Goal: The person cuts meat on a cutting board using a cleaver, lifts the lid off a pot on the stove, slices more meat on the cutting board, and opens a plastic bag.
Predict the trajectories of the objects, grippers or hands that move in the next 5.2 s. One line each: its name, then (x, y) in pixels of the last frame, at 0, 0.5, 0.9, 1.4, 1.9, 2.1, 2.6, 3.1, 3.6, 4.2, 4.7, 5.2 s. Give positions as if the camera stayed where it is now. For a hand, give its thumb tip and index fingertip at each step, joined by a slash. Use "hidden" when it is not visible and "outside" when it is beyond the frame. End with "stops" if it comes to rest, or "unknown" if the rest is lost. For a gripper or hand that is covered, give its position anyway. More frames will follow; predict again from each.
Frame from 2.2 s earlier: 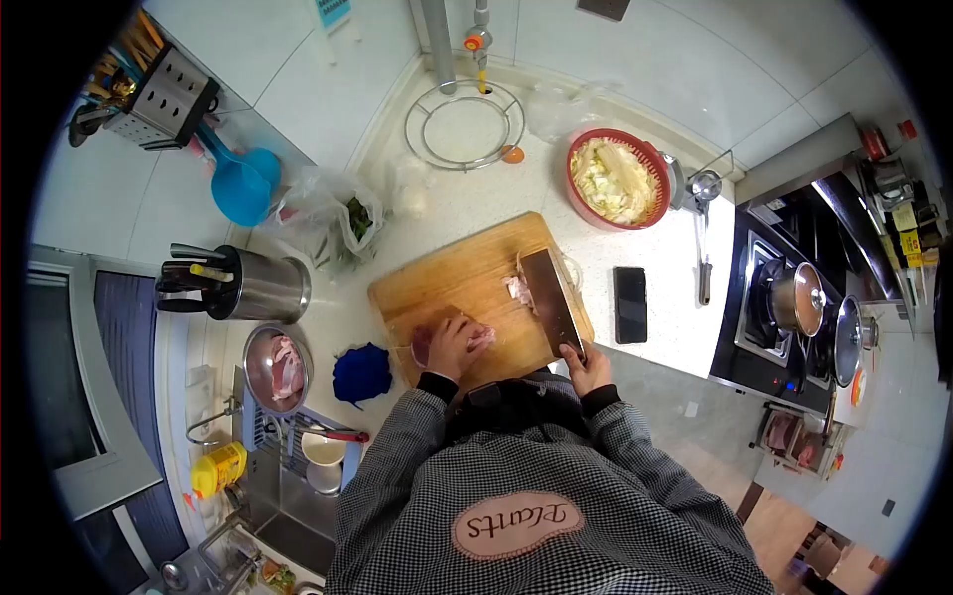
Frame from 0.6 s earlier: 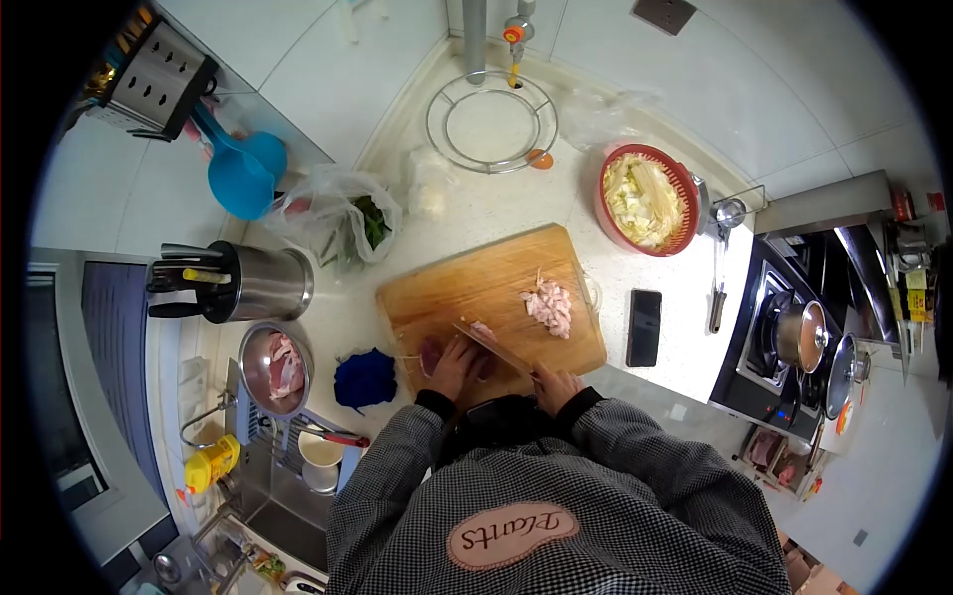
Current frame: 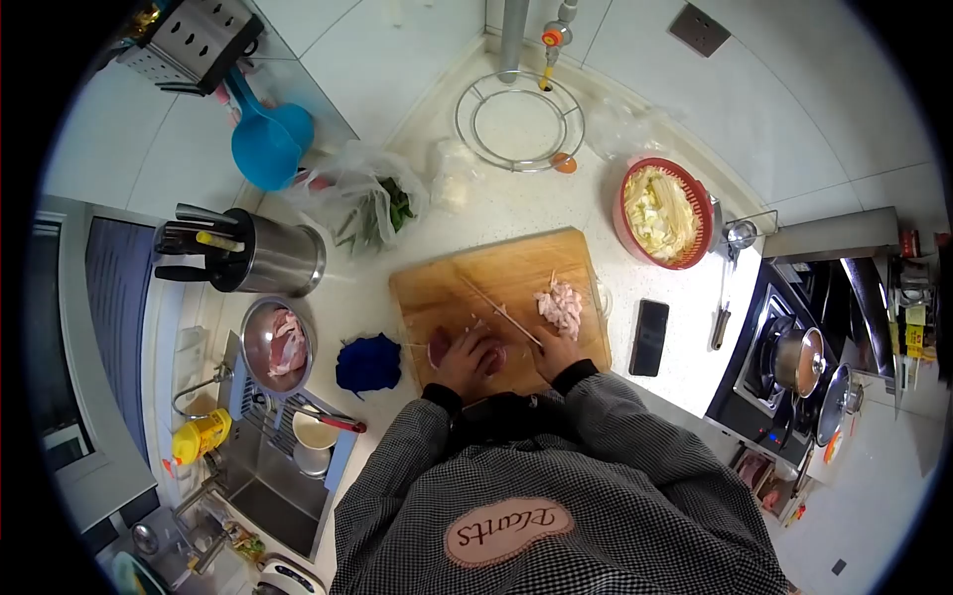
steel cleaver: (505, 314) (504, 342) (458, 316) (500, 302) (460, 317) (462, 298) (498, 331) (470, 328) (468, 315) (496, 310) (485, 298) (510, 274)
left hand: (492, 359)/(493, 342) (489, 356)/(490, 341) (492, 360)/(492, 343) (491, 360)/(492, 342) (491, 361)/(493, 343) (489, 360)/(490, 341) (493, 362)/(495, 345) (486, 359)/(486, 342) (491, 364)/(492, 345) (488, 359)/(485, 344) (487, 357)/(482, 338) (475, 295)/(492, 313)
right hand: (534, 349)/(537, 337) (543, 373)/(546, 366) (496, 345)/(494, 330) (530, 336)/(526, 319) (487, 339)/(487, 326) (493, 333)/(497, 323) (533, 358)/(535, 349) (510, 352)/(508, 345) (507, 345)/(510, 333) (526, 343)/(526, 332) (516, 335)/(520, 325) (525, 332)/(527, 325)

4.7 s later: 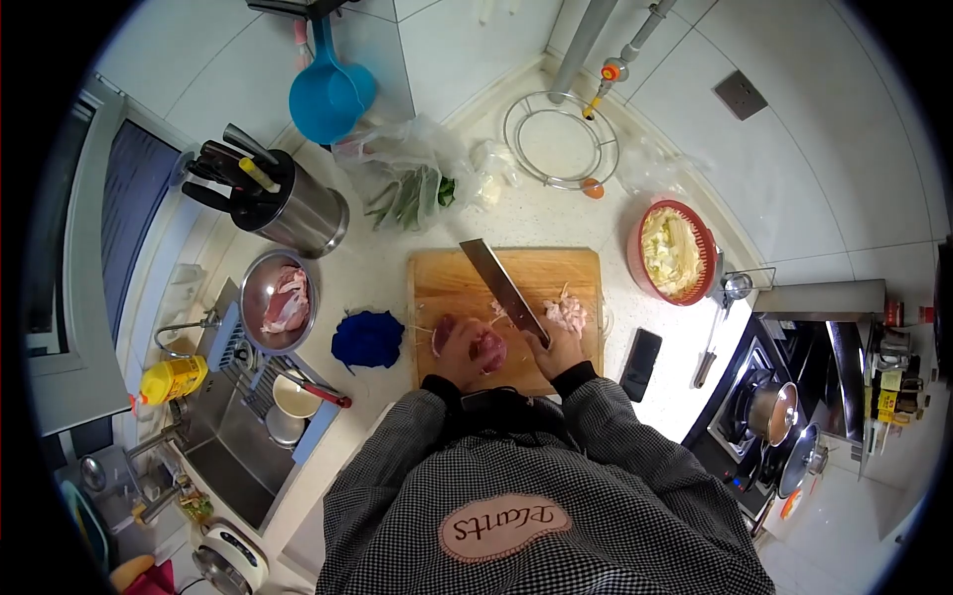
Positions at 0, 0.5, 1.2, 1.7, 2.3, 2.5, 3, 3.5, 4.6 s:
steel cleaver: (506, 293) (533, 275) (503, 327) (483, 301) (496, 339) (477, 317) (493, 313) (503, 341) (502, 336)
left hand: (492, 353)/(490, 333) (496, 289)/(507, 310) (491, 358)/(493, 339) (490, 355)/(491, 334) (488, 357)/(490, 342) (490, 356)/(492, 339) (491, 357)/(492, 339) (489, 356)/(489, 342) (491, 362)/(493, 350)
right hand: (529, 333)/(533, 325) (537, 332)/(538, 327) (529, 352)/(536, 350) (502, 333)/(505, 316) (533, 368)/(538, 367) (506, 345)/(508, 340) (519, 341)/(520, 332) (533, 370)/(538, 367) (532, 365)/(536, 362)

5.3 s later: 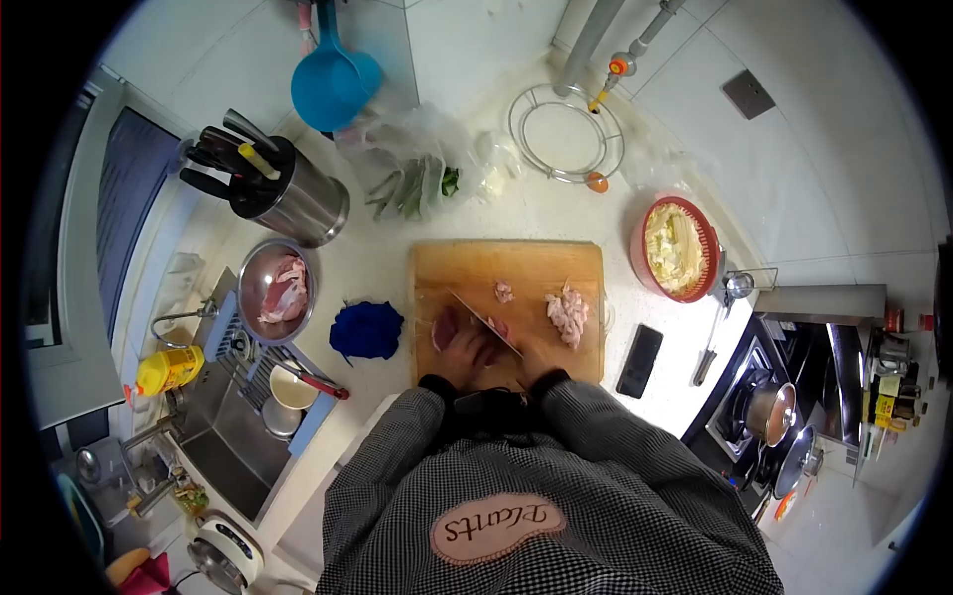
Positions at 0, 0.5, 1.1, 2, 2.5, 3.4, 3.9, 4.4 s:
steel cleaver: (488, 326) (499, 324) (480, 323) (515, 301) (500, 302) (512, 315) (515, 313) (509, 343)
right hand: (507, 359)/(509, 344) (528, 355)/(528, 348) (508, 350)/(503, 336) (535, 340)/(539, 331) (523, 341)/(528, 327) (537, 351)/(538, 336) (536, 352)/(539, 341) (538, 377)/(542, 372)

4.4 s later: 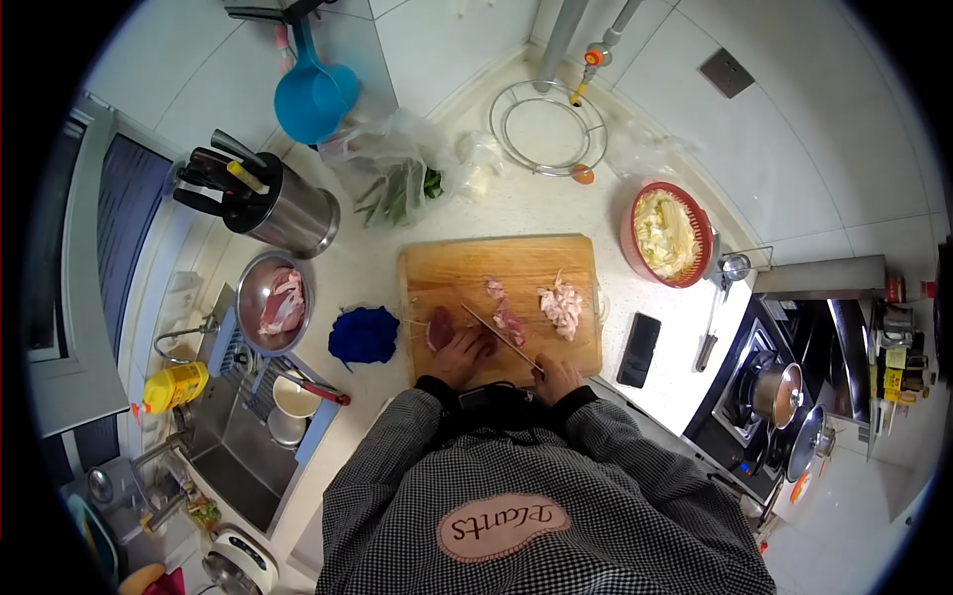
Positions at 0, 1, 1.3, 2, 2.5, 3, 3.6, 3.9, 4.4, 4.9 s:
steel cleaver: (503, 339) (494, 337) (460, 310) (494, 315) (471, 313) (466, 293) (498, 328) (494, 324) (489, 308) (497, 326)
left hand: (484, 354)/(488, 341) (483, 355)/(487, 340) (479, 348)/(480, 332) (482, 349)/(481, 336) (481, 347)/(476, 329) (482, 345)/(480, 331) (473, 348)/(480, 332) stops
right hand: (534, 371)/(538, 367) (523, 369)/(526, 362) (490, 341)/(493, 326) (523, 347)/(521, 335) (494, 347)/(498, 338) (499, 333)/(496, 317) (523, 364)/(527, 361) (516, 363)/(518, 357) (520, 352)/(519, 332) (524, 364)/(526, 358)

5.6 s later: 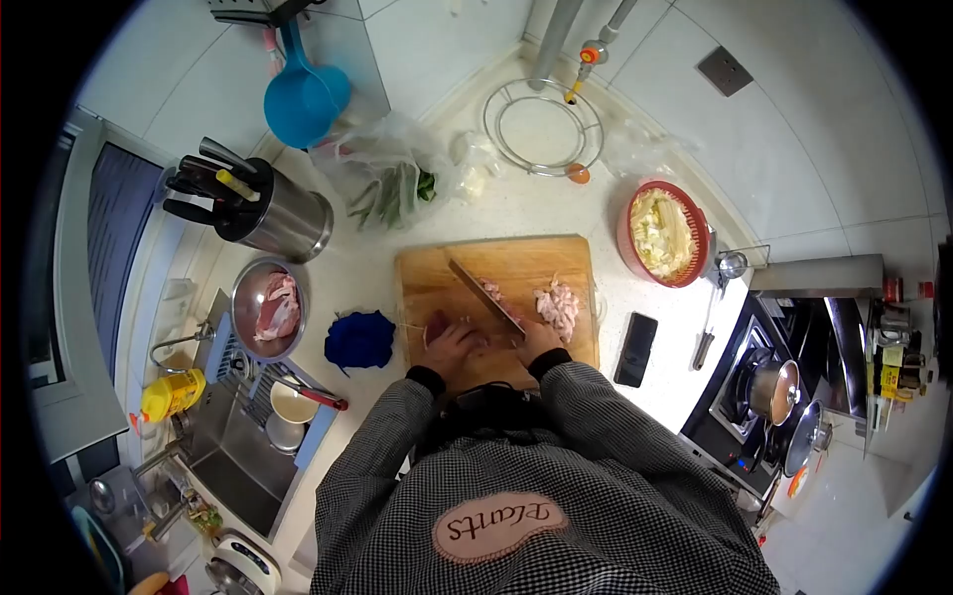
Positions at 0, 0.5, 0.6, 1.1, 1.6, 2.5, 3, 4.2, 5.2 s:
steel cleaver: (488, 299) (493, 334) (491, 331) (478, 307) (493, 324) (488, 318) (512, 302) (539, 372) (495, 352)
chunk of raw pork: (474, 341) (475, 344) (473, 344) (475, 346) (479, 337) (482, 338) (497, 338) hidden hidden
dark red piece of pork: (436, 326) (436, 326) (436, 326) (436, 326) (436, 326) (436, 326) (436, 326) (440, 331) (452, 340)
left hand: (470, 352)/(479, 336) (467, 353)/(478, 341) (465, 351)/(475, 338) (470, 353)/(479, 339) (467, 352)/(474, 338) (471, 347)/(480, 337) (472, 352)/(486, 340) (444, 338)/(426, 312) (466, 356)/(471, 342)
right hand: (511, 339)/(517, 327) (519, 370)/(525, 369) (517, 370)/(522, 366) (497, 350)/(505, 329) (516, 366)/(522, 362) (511, 358)/(516, 340) (525, 348)/(530, 333) (569, 390)/(573, 380) (523, 380)/(526, 372)

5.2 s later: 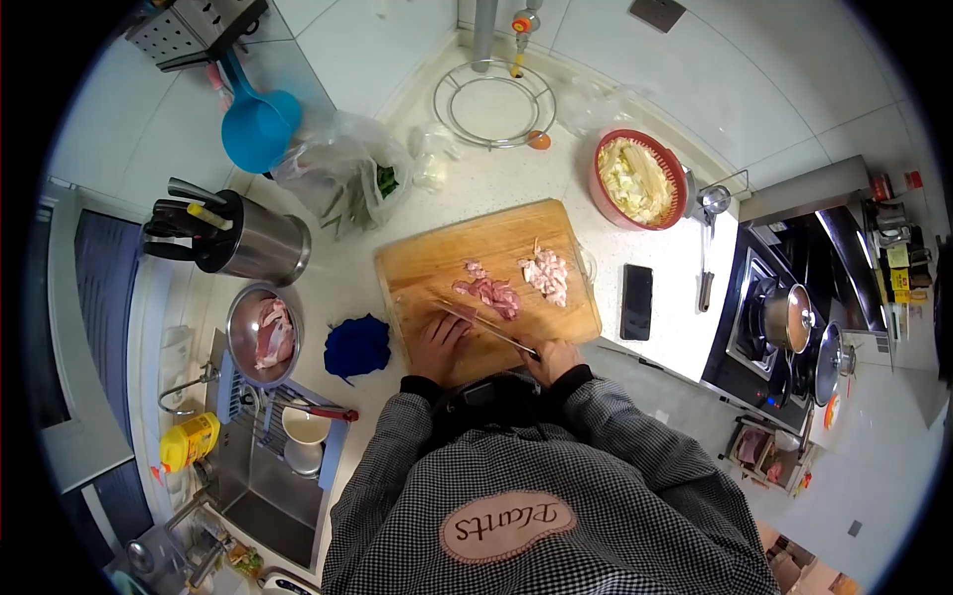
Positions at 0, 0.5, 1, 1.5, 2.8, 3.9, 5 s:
steel cleaver: (490, 329) (436, 307) (477, 324) (436, 304) (466, 326) (416, 311) (433, 315)
left hand: (462, 340)/(465, 324) (459, 337)/(461, 322) (462, 337)/(463, 323) (461, 338)/(464, 324) (456, 339)/(455, 325) (456, 342)/(455, 327) (440, 347)/(427, 318)
right hand: (524, 351)/(526, 343) (479, 332)/(473, 311) (510, 345)/(506, 334) (469, 327)/(465, 311) (504, 348)/(501, 335) (463, 336)/(457, 312) (808, 313)/(812, 316)

